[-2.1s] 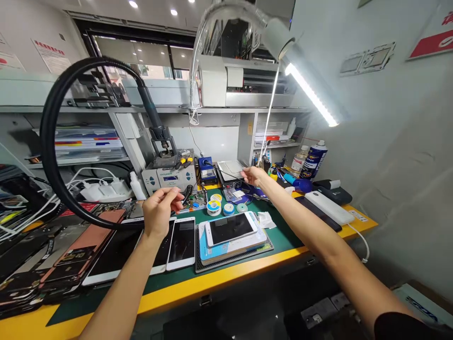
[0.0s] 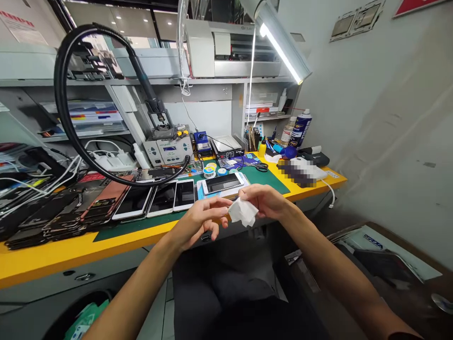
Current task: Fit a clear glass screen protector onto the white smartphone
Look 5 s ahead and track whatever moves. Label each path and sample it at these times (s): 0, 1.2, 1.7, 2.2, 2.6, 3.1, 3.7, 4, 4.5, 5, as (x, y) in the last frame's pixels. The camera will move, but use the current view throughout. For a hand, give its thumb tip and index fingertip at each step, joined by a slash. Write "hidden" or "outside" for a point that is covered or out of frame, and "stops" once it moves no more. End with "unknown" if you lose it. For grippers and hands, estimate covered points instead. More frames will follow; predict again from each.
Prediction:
white cleaning wipe: (243, 211) (229, 224) (228, 220) (226, 219) (226, 217) (224, 215) (235, 197) (234, 179) (234, 180) (206, 186)
left hand: (230, 209)/(234, 207) (219, 203)/(222, 211) (221, 214)/(219, 222) (218, 214)/(216, 223) (214, 215)/(215, 224) (215, 218)/(219, 218) (216, 203)/(216, 185) (205, 179)/(205, 163) (206, 192)/(205, 174) (205, 191)/(204, 175)
right hand: (242, 199)/(246, 204) (238, 210)/(232, 213) (240, 201)/(236, 217) (240, 198)/(234, 219) (238, 209)/(234, 211) (231, 209)/(231, 206) (237, 189)/(235, 188) (235, 173)/(233, 170) (235, 189)/(230, 179) (205, 194)/(205, 181)

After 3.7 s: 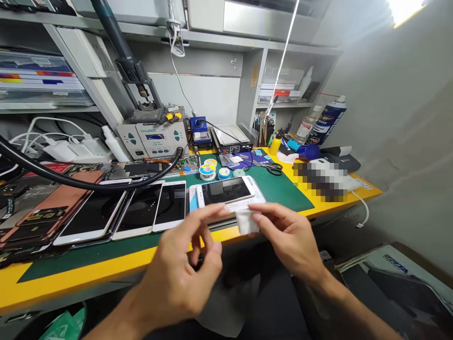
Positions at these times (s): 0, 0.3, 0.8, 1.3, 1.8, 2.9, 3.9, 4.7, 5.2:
white cleaning wipe: (246, 221) (243, 187) (240, 188) (201, 193) (243, 186) (235, 188) (233, 174) (233, 179) (191, 183)
left hand: (218, 238)/(218, 204) (202, 191)/(203, 165) (203, 207)/(202, 179) (201, 205)/(200, 179) (202, 207)/(199, 180) (201, 204)/(199, 177) (203, 206)/(198, 176) (203, 206)/(198, 174) (191, 206)/(194, 171)
right hand: (253, 214)/(247, 208) (247, 181)/(243, 175) (244, 205)/(237, 187) (201, 212)/(202, 189) (241, 205)/(241, 184) (231, 218)/(233, 190) (227, 191)/(232, 175) (226, 197)/(231, 178) (188, 204)/(190, 184)

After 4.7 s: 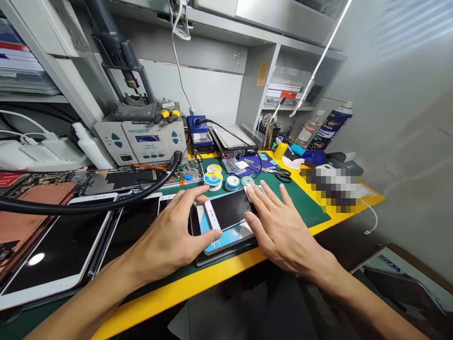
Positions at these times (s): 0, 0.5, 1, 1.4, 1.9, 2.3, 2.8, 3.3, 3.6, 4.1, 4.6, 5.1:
white cleaning wipe: (249, 192) (204, 201) (210, 209) (217, 203) (223, 223) (265, 203) (264, 199) (249, 202) (234, 214) (254, 206) (261, 195) (247, 208)
white smartphone: (231, 210) (235, 204) (238, 205) (244, 203) (247, 207) (243, 212) (242, 211) (242, 211) (243, 211) (238, 208) stops
left hand: (217, 228)/(208, 187) (202, 229)/(203, 183) (211, 232)/(215, 193) (204, 233)/(216, 200) (212, 240)/(228, 208) (220, 235)/(224, 203) (220, 234)/(219, 202) (220, 234)/(219, 201) (220, 235)/(218, 201) (215, 228)/(211, 198) (218, 231)/(212, 197) (219, 229)/(213, 197)
right hand: (245, 216)/(245, 190) (203, 232)/(200, 201) (219, 253)/(209, 216) (216, 240)/(213, 201) (231, 269)/(220, 223) (267, 231)/(260, 203) (265, 225)/(256, 201) (253, 231)/(242, 204) (249, 241)/(237, 209) (270, 233)/(251, 207) (270, 226)/(250, 205) (267, 227)/(249, 210)

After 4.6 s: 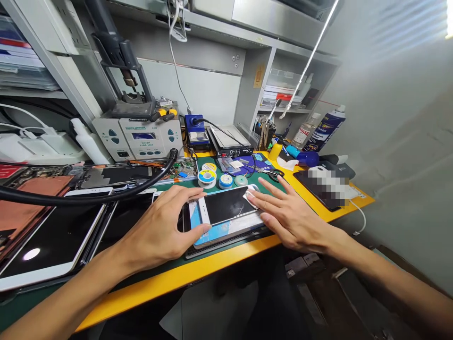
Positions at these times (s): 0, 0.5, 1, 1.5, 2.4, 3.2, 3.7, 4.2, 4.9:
white cleaning wipe: (250, 194) (236, 205) (230, 207) (211, 207) (254, 199) (250, 199) (223, 203) (242, 186) (246, 192)
white smartphone: (229, 205) (228, 206) (227, 205) (228, 205) (230, 201) (228, 205) (228, 206) (225, 205) (222, 213)
left hand: (206, 226)/(202, 194) (208, 225)/(204, 194) (207, 225)/(203, 195) (207, 224)/(204, 194) (203, 223)/(211, 186) (207, 225)/(203, 188) stops
right hand: (257, 222)/(239, 203) (254, 224)/(238, 208) (251, 226)/(233, 211) (225, 239)/(211, 211) (259, 229)/(256, 196) (255, 225)/(249, 198) (229, 232)/(222, 205) (244, 207)/(241, 187) (249, 215)/(244, 192)

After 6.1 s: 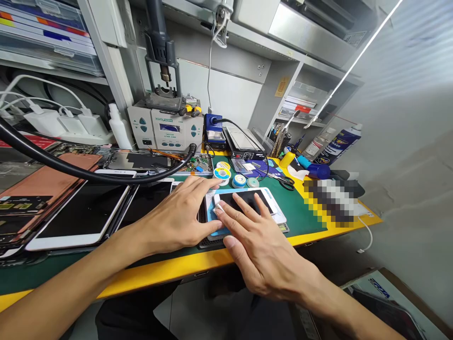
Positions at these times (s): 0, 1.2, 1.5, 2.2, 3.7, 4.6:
white cleaning wipe: (219, 206) (272, 206) (274, 205) (274, 207) (248, 204) (250, 199)
left hand: (217, 218)/(222, 183) (226, 223)/(229, 192) (225, 220)/(232, 186) (221, 217)/(234, 184) (227, 222)/(225, 183) (229, 224)/(224, 184)
right hand: (226, 238)/(215, 211) (275, 232)/(268, 205) (279, 233)/(271, 206) (275, 240)/(274, 209) (251, 234)/(247, 206) (253, 226)/(247, 202)

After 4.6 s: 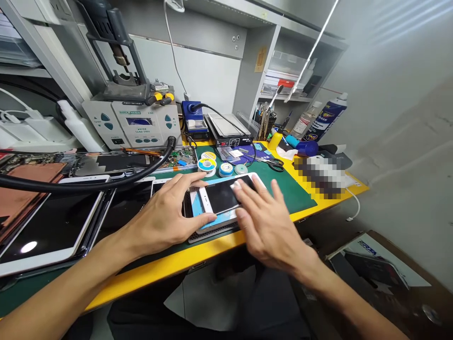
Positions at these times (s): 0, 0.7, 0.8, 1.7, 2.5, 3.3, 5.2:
white cleaning wipe: (236, 187) (210, 203) (219, 210) (206, 191) (262, 194) (256, 172) (262, 193)
white smartphone: (229, 195) (231, 194) (231, 198) (238, 190) (233, 195) (227, 195) (233, 194)
left hand: (215, 216)/(207, 175) (211, 216)/(208, 174) (214, 219)/(208, 175) (209, 214)/(203, 172) (214, 212)/(202, 176) (213, 205)/(204, 179) (208, 208)/(210, 183)
right hand: (240, 214)/(234, 191) (222, 233)/(206, 209) (232, 235)/(214, 212) (205, 212)/(205, 185) (263, 213)/(255, 191) (254, 191)/(250, 174) (263, 217)/(255, 193)

